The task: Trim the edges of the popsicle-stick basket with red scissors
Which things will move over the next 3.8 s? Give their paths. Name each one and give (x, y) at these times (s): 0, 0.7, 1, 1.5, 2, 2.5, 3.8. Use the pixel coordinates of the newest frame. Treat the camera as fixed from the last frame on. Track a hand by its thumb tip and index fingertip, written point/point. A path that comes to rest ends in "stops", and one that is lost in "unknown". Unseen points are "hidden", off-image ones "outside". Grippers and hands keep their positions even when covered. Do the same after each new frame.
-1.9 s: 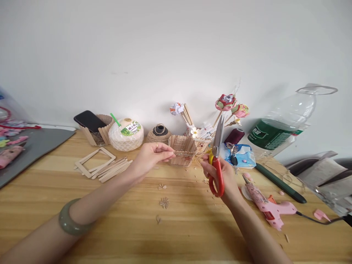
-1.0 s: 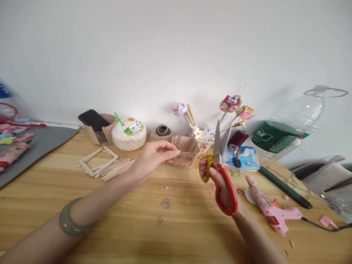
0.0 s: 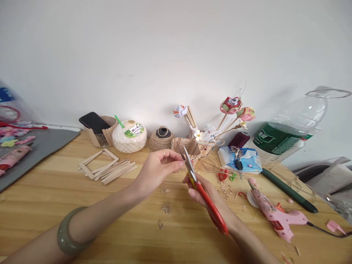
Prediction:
red and yellow scissors: (196, 183) (195, 184) (194, 184) (194, 184) (194, 184) (193, 184) (228, 171)
small thin popsicle-stick piece: (185, 162) (184, 164) (183, 164) (183, 165) (183, 165) (182, 165) (178, 154)
left hand: (186, 162)/(183, 161) (186, 164)/(182, 165) (185, 164)/(181, 165) (185, 165)/(182, 167) (186, 165)/(182, 166) (183, 165)/(181, 166) (176, 151)/(174, 152)
right hand: (187, 189)/(186, 186) (185, 191)/(184, 186) (184, 189)/(184, 188) (181, 189)/(186, 191) (182, 189)/(186, 192) (180, 189)/(189, 191) (217, 169)/(210, 175)

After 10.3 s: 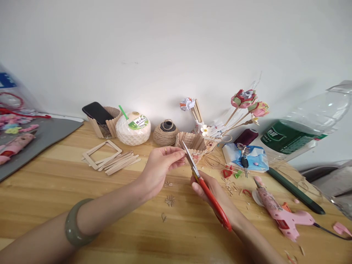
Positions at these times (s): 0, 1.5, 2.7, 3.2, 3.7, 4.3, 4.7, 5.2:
red and yellow scissors: (200, 179) (200, 180) (200, 180) (200, 181) (200, 180) (209, 173) (209, 171) (210, 169)
small thin popsicle-stick piece: (186, 153) (185, 152) (186, 153) (186, 153) (186, 153) (191, 154) (190, 156) (181, 162)
left hand: (187, 151)/(185, 153) (187, 150)/(185, 153) (186, 151)/(186, 153) (186, 152)/(186, 154) (187, 152)/(186, 154) (191, 153)/(187, 154) (192, 157)/(190, 154) (181, 162)/(181, 161)
right hand: (189, 182)/(196, 189) (186, 182)/(200, 190) (188, 183)/(198, 191) (187, 183)/(201, 193) (187, 184)/(203, 194) (203, 175)/(205, 190) (203, 174)/(205, 189) (205, 170)/(203, 186)

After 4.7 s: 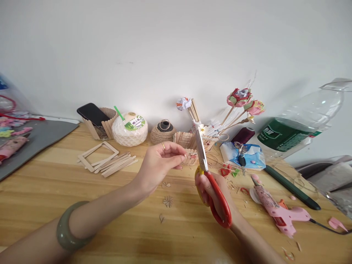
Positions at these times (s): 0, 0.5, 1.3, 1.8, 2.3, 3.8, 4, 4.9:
red and yellow scissors: (206, 171) (207, 168) (212, 166) (211, 165) (210, 165) (211, 166) (212, 167) (211, 169)
small thin popsicle-stick piece: (186, 156) (178, 162) (165, 165) (160, 165) hidden hidden hidden hidden
flat wooden popsicle stick: hidden hidden hidden hidden hidden (185, 164) (163, 162) (173, 155)
left hand: (188, 157)/(186, 153) (178, 162)/(178, 161) (164, 164)/(165, 166) (157, 179)/(159, 184) (161, 168)/(166, 165) (181, 166)/(185, 165) (161, 159)/(164, 159) (173, 160)/(172, 160)
right hand: (200, 173)/(202, 188) (201, 169)/(200, 185) (204, 166)/(203, 182) (204, 166)/(202, 182) (202, 166)/(202, 182) (202, 167)/(204, 184) stops

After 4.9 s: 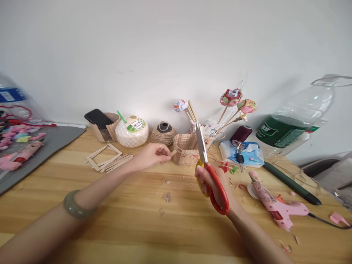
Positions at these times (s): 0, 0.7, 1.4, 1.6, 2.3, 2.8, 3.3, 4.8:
red and yellow scissors: (205, 165) (196, 175) (194, 174) (195, 174) (196, 174) (196, 174) (195, 174) (213, 165)
flat wooden popsicle stick: (172, 154) (182, 164) (183, 166) (183, 166) (178, 166) (174, 166) (172, 164) (181, 166)
left hand: (171, 158)/(171, 159) (186, 158)/(181, 159) (187, 160)/(180, 161) (187, 160)/(180, 161) (184, 160)/(178, 160) (182, 160)/(177, 159) (180, 159)/(177, 159) (190, 169)/(185, 170)
right hand: (195, 165)/(202, 181) (186, 179)/(188, 183) (186, 179)/(190, 184) (187, 178)/(192, 184) (188, 179)/(197, 186) (187, 180)/(197, 185) (185, 178)/(198, 184) (191, 169)/(200, 170)

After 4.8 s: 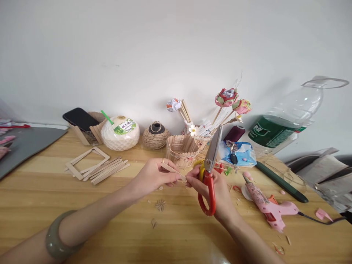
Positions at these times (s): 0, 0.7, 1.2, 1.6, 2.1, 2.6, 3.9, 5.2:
red and yellow scissors: (208, 170) (192, 183) (192, 183) (191, 183) (192, 183) (192, 183) (187, 183) (191, 178)
flat wooden popsicle stick: (174, 172) (164, 159) (164, 160) (164, 161) (164, 160) (162, 156) (157, 150) (173, 158)
left hand: (184, 175)/(179, 176) (174, 158)/(171, 161) (175, 159)/(172, 161) (173, 158)/(173, 162) (174, 157)/(173, 161) (174, 157)/(171, 159) (169, 157)/(169, 159) (175, 159)/(175, 162)
right hand: (185, 176)/(194, 175) (184, 194)/(180, 190) (184, 193)/(180, 187) (182, 192)/(184, 191) (183, 192)/(190, 193) (181, 190)/(192, 195) (175, 191)/(190, 195) (179, 186)/(189, 184)

